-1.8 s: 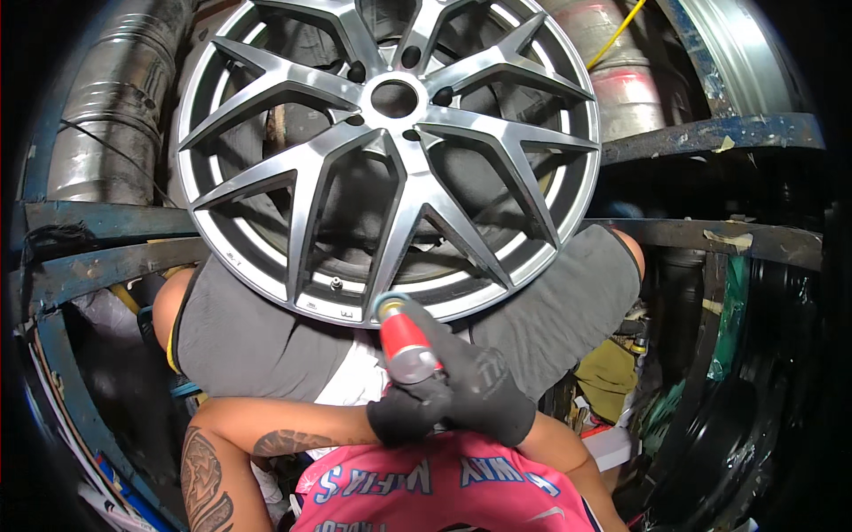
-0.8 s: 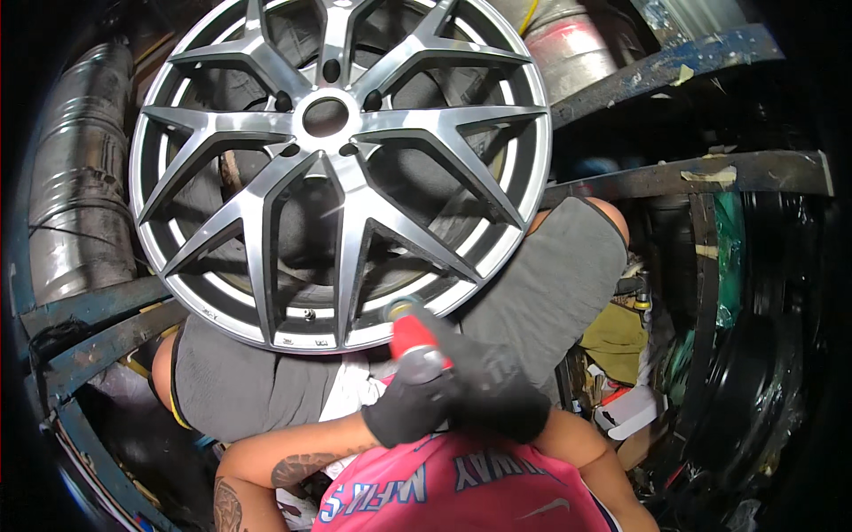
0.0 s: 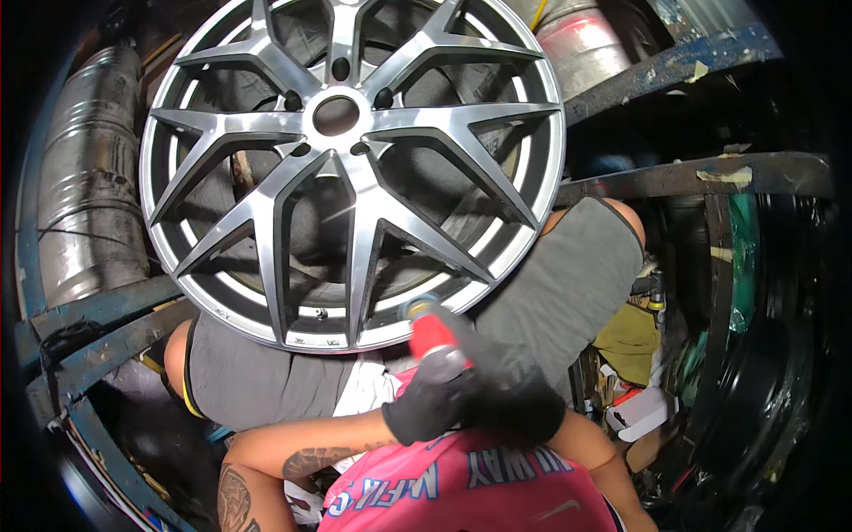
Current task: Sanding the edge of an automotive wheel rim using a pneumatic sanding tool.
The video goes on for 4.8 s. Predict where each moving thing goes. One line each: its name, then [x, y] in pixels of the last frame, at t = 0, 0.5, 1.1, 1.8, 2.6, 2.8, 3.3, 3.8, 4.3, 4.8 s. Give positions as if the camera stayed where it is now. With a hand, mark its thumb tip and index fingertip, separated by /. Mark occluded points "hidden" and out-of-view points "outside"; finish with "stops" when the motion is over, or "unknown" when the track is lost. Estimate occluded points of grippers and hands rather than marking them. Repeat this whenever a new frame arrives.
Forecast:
red pneumatic sander: [434, 340] [382, 365] [454, 329] [482, 305] [442, 322] [405, 317] [409, 311] [470, 318] [429, 332] [380, 352]
left hand: [475, 405]/[487, 389] [478, 404]/[489, 382] [487, 393]/[499, 385] [503, 377]/[517, 368] [484, 388]/[500, 372] [447, 339]/[498, 333] [439, 332]/[492, 317] [484, 389]/[511, 365] [469, 405]/[478, 377] [445, 404]/[452, 376]

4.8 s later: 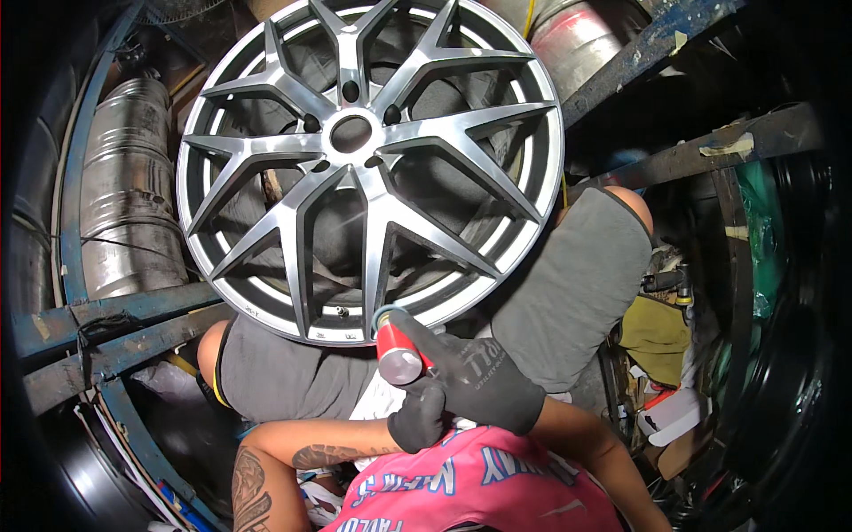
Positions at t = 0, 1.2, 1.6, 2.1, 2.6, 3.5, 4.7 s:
silver alloy wheel rim: [353, 138] [353, 138] [353, 138] [350, 139] [347, 133] [337, 149] [341, 143]
red pneumatic sander: [395, 348] [518, 392] [511, 369] stops
left hand: [459, 399]/[468, 374] [491, 426]/[492, 394] [395, 357]/[390, 338] [253, 205]/[251, 205] [237, 175]/[232, 177] [254, 141]/[250, 137] [246, 427]/[225, 411]
right hand: [450, 380]/[444, 311] [534, 415]/[532, 381] [520, 230]/[514, 209] [468, 122]/[462, 110] [459, 144]/[469, 129] [396, 201]/[403, 181] [502, 392]/[497, 379]

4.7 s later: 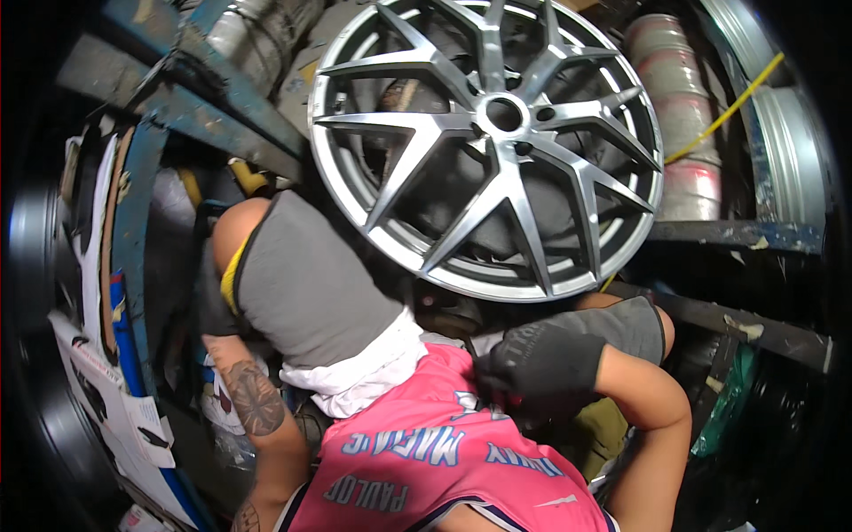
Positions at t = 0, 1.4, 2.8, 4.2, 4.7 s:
black polishing compound bottle with red nozzle: hidden hidden [299, 92] [358, 113] [373, 111]
left hand: [226, 271]/[219, 242] [495, 288]/[497, 266] [290, 141]/[324, 85] [258, 89]/[372, 56] [282, 89]/[379, 57]
right hand: [505, 390]/[505, 378] [659, 343]/[665, 326] [496, 354]/[496, 326] [491, 329]/[499, 287] [501, 331]/[509, 291]

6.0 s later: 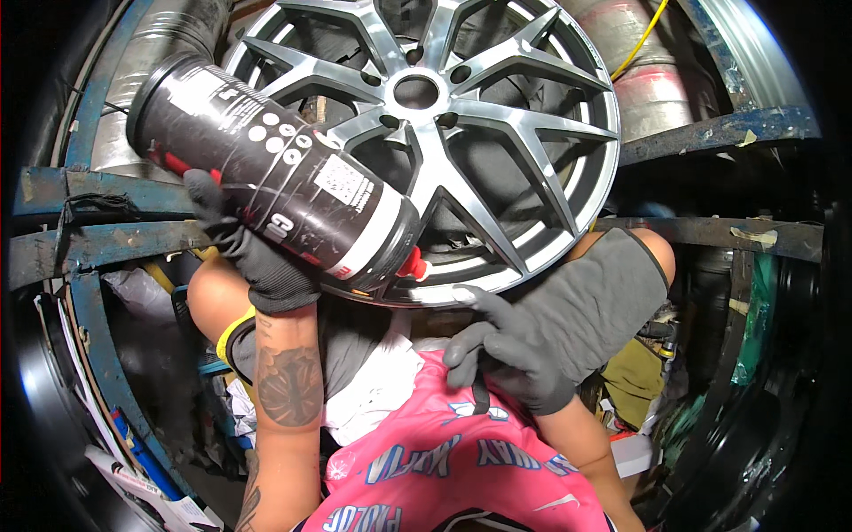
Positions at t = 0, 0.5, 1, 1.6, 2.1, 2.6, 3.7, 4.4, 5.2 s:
black polishing compound bottle with red nozzle: [276, 177] [263, 177] [269, 180] [259, 184] [251, 190] [270, 180] [279, 167] [265, 188] [248, 204]
left hand: [186, 192]/[275, 122] [174, 192]/[249, 123] [175, 187]/[260, 120] [176, 189]/[243, 132] [163, 199]/[228, 140] [186, 188]/[260, 131] [203, 173]/[264, 126] [193, 186]/[253, 140] [168, 222]/[227, 157]
right hand: [482, 348]/[457, 297] [495, 325]/[489, 285] [459, 342]/[453, 298] [449, 332]/[433, 289] [477, 327]/[477, 278] [498, 331]/[488, 291] [421, 351]/[414, 298] [481, 336]/[436, 286] [431, 360]/[425, 292]

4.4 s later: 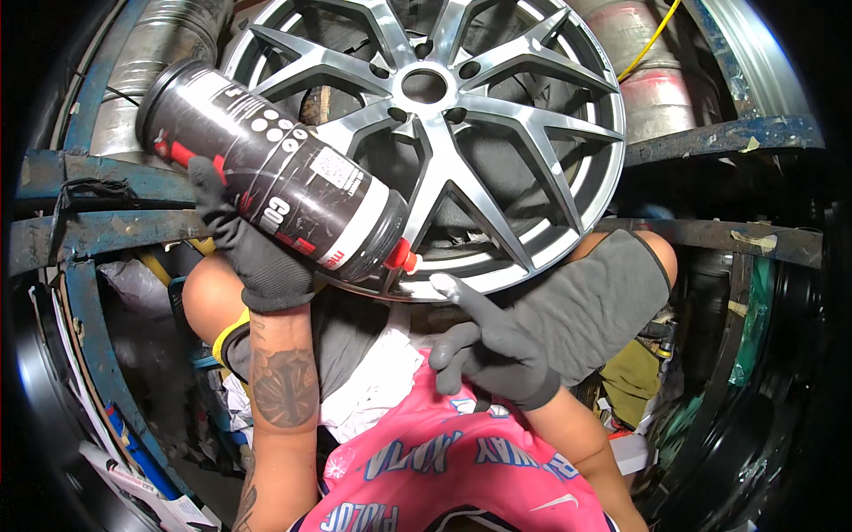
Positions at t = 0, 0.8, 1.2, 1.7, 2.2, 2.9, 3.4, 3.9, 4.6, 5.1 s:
red pneumatic sander: hidden [532, 360] [532, 360] [532, 360] [532, 360] [532, 360] [532, 360] [538, 360] [529, 422] [519, 406]
black polishing compound bottle with red nozzle: [274, 176] [255, 193] [297, 171] [288, 171] [285, 164] [284, 218] [306, 372] [428, 333] hidden hidden
left hand: [198, 171]/[263, 126] [170, 209]/[234, 143] [204, 170]/[279, 116] [205, 175]/[274, 122] [201, 160]/[257, 120] [197, 218]/[287, 149] [271, 371]/[329, 326] [439, 331]/[442, 314] [443, 327]/[439, 321] [511, 386]/[511, 379]
right hand: [490, 332]/[444, 281] [436, 355]/[431, 287] [550, 296]/[552, 255] [582, 279]/[583, 237] [459, 323]/[446, 251] [553, 290]/[553, 251] [552, 290]/[547, 252] [546, 336]/[534, 312] [503, 387]/[505, 386] [521, 415]/[527, 399]

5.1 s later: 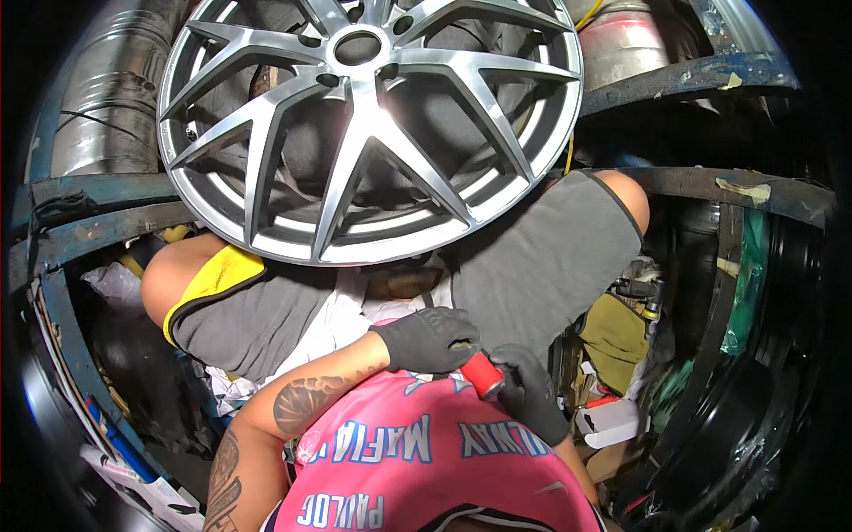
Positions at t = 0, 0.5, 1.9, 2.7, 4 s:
red pneumatic sander: [481, 374] [622, 285] [498, 205] [488, 194] [492, 206]
left hand: [473, 352]/[474, 345] [530, 310]/[535, 300] [501, 316]/[517, 282] [515, 272]/[533, 264] [521, 312]/[531, 270]
right hand: [489, 383]/[494, 365] [593, 305]/[590, 281] [485, 234]/[514, 219] [488, 222]/[513, 203] [482, 245]/[508, 220]

